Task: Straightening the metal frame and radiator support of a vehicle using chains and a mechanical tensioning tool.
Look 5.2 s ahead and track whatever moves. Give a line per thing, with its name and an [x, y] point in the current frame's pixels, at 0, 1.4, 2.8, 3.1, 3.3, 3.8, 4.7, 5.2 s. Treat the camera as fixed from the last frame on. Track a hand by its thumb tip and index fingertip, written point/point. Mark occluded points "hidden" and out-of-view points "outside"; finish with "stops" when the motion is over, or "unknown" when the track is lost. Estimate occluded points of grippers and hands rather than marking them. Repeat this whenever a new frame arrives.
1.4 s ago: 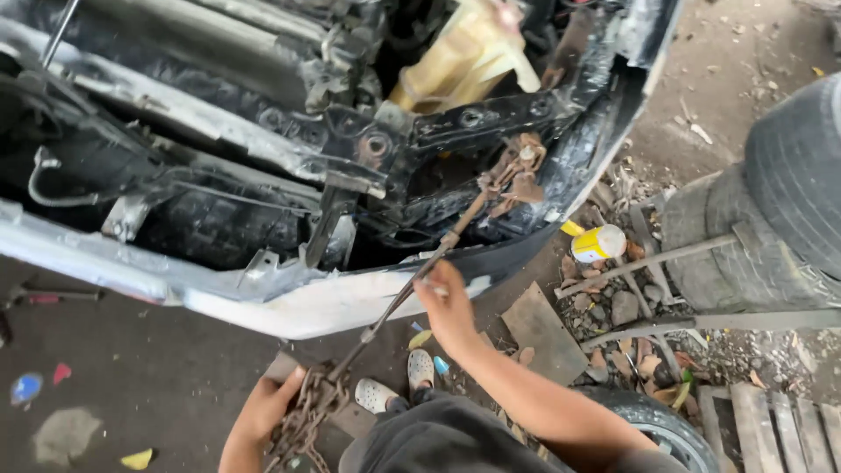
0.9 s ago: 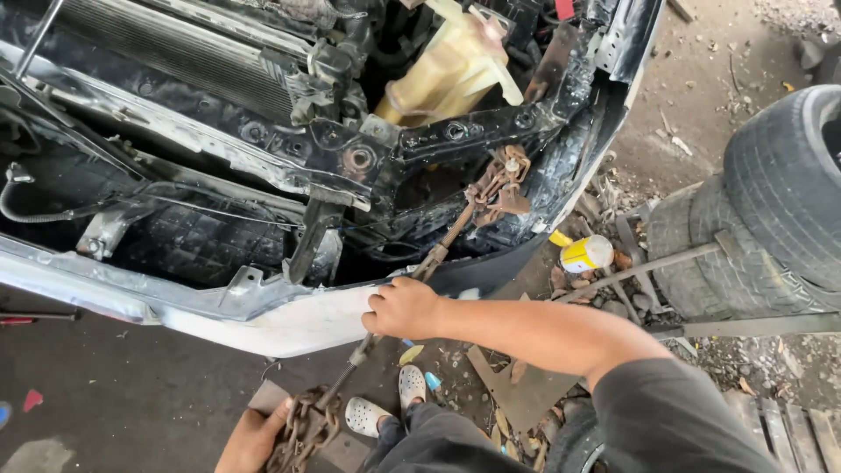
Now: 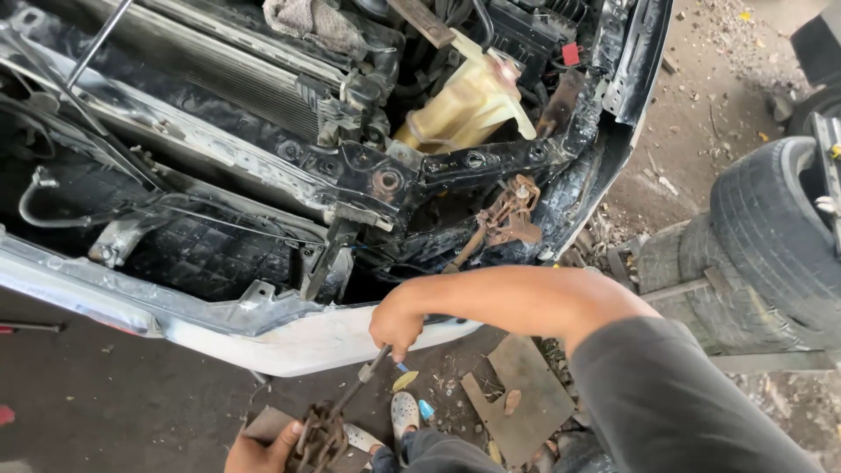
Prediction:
rusty turnbuckle: [410, 319] [402, 327] [404, 314] [404, 314] [403, 316] [406, 298] [408, 315] [403, 312]
yellowed plastic coolant reservoir: [467, 102] [467, 102] [425, 79] [424, 88] stops
rusty chain: [318, 440] [306, 442] [301, 408] outside outside outside outside outside
rusty rectangular steel plate: [282, 431] [305, 431] [278, 418] [308, 424] [284, 419] [300, 402] [314, 427] [308, 399]
left hand: [295, 423]/[270, 433] [289, 412]/[224, 397] [302, 396]/[244, 402] [304, 387]/[233, 398] [349, 388]/[285, 378] [296, 393]/[268, 395] [292, 392]/[253, 392] [318, 378]/[297, 374]
right hand: [399, 361]/[405, 347] [428, 270]/[418, 246] [470, 21]/[466, 18] unknown

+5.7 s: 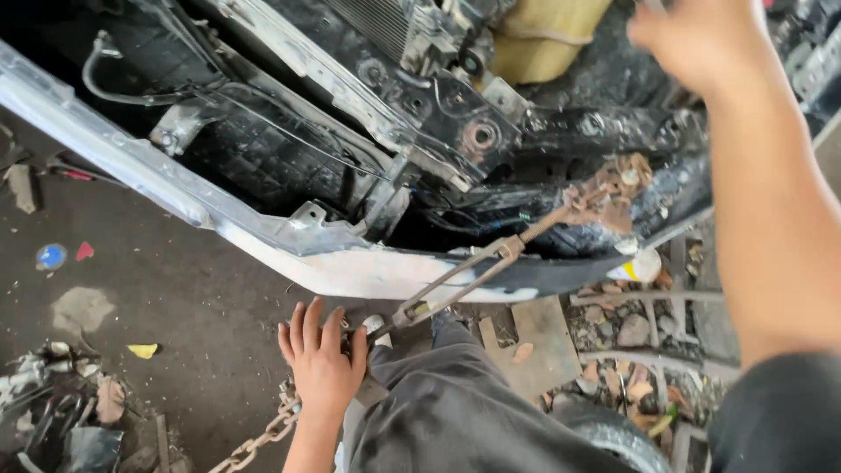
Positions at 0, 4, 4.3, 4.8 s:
long flat steel bar: [653, 8] [650, 363] [501, 353] [463, 331]
rusty chain: [256, 444] outside outside outside
rusty rectangular steel plate: [357, 374] [287, 317] [311, 323] [318, 325]
left hand: [360, 327]/[339, 309] [376, 307]/[346, 298] [384, 314]/[363, 314] [385, 326]/[363, 321]
right hand: [650, 69]/[657, 28] [550, 431]/[546, 441] [516, 449]/[519, 449] [502, 415]/[508, 422]

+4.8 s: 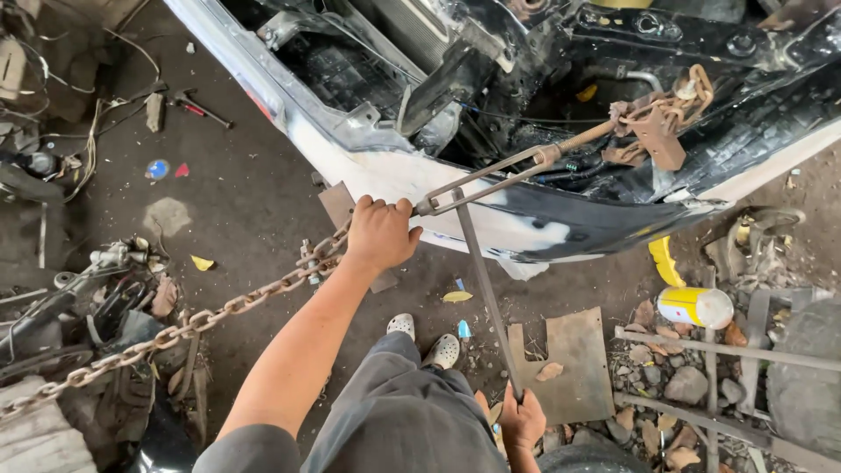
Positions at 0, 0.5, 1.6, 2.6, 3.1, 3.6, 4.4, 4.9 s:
rusty turnbuckle: [489, 180] [484, 179] [489, 183] [484, 185] [482, 186] [482, 186] [551, 175] [446, 162]
long flat steel bar: [488, 296] [474, 260] [632, 254] [502, 166] [441, 124] [440, 153] [722, 346] [524, 60]
rusty chain: [204, 319] [229, 308] [200, 319] [200, 311] [246, 300] [246, 300] [254, 297] [211, 306]
rusty rectangular steel plate: [357, 236] [345, 237] [376, 256] [382, 219] [354, 257] [354, 257] [359, 253] [362, 250]
left hand: [415, 229]/[397, 218] [409, 237]/[389, 224] [362, 173]/[314, 165] [352, 183]/[315, 176] [448, 144]/[452, 163] [388, 154]/[351, 130] [341, 185]/[333, 189] [347, 189]/[336, 201]
right hand: [509, 383]/[514, 395] [500, 333]/[506, 338] outside/[831, 332] unknown

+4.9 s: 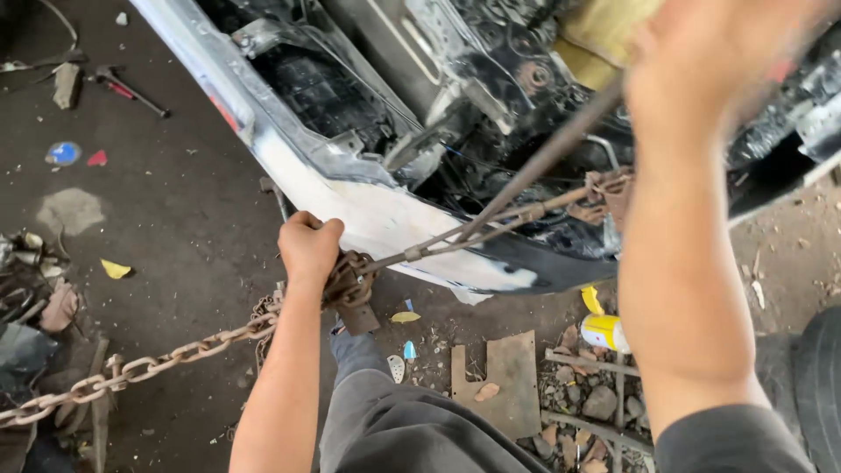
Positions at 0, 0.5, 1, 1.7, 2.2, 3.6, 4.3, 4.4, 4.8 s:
rusty turnbuckle: [470, 233] [466, 234] [463, 235] [468, 223] [499, 270] [478, 233] [483, 228] [483, 228] [469, 225]
long flat steel bar: [552, 151] [488, 171] [450, 183] [463, 282] [626, 319] [448, 155] [445, 190] [447, 191] [461, 291]
rusty chain: [177, 355] [137, 339] [178, 342] [183, 370] [175, 381] [150, 349] [177, 352] stops
rusty rectangular steel plate: [344, 289] [336, 263] [331, 262] [349, 297] [352, 299] [345, 276] [342, 269] [342, 269] [352, 283]
left hand: [333, 224]/[320, 236] [335, 207]/[311, 209] [459, 176]/[449, 195] [342, 225]/[321, 225] [344, 228]/[326, 230] [325, 193]/[308, 188] [452, 190]/[449, 192] [454, 197]/[451, 199] [345, 203]/[303, 189]

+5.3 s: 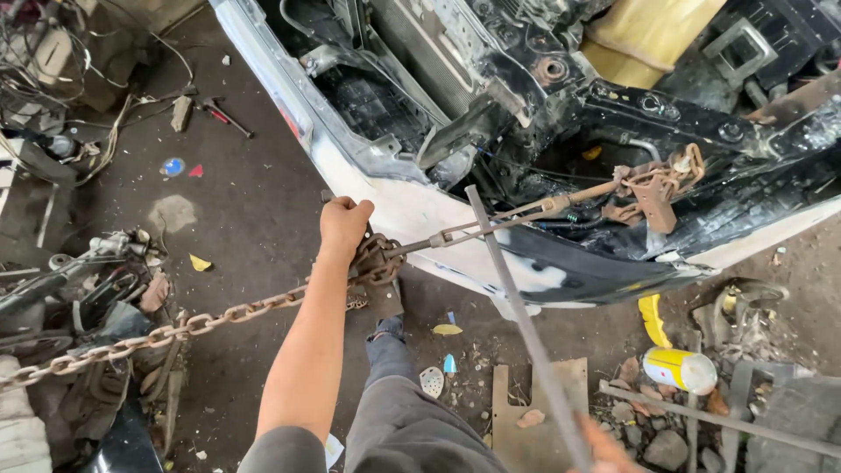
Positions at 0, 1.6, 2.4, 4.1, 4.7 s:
rusty turnbuckle: [498, 222] hidden [504, 231] [534, 238] [527, 235]
long flat steel bar: [523, 322] hidden [492, 265] [654, 256] [494, 132]
rusty chain: [210, 321] [217, 295] [229, 313] [232, 325] [233, 318]
rusty rectangular steel plate: [376, 269] [359, 237] [377, 274] [402, 283] [399, 276]
left hand: [368, 205]/[357, 221] [439, 185]/[425, 175] [384, 206]/[353, 193] [386, 211]/[377, 222] [383, 208]/[373, 216]

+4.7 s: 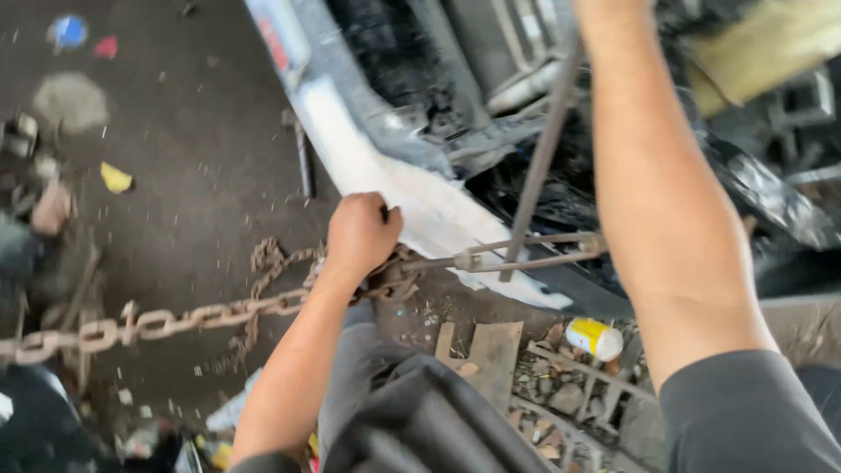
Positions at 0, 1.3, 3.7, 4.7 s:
long flat steel bar: [544, 151] [479, 271] [477, 311] [483, 303]
rusty chain: [184, 319] [191, 366] [252, 337] [252, 337]
left hand: [396, 218]/[381, 223] [383, 311]/[337, 284] unknown
right hand: outside [490, 372]/[484, 385] [485, 389]/[482, 396] [494, 388]/[494, 390]

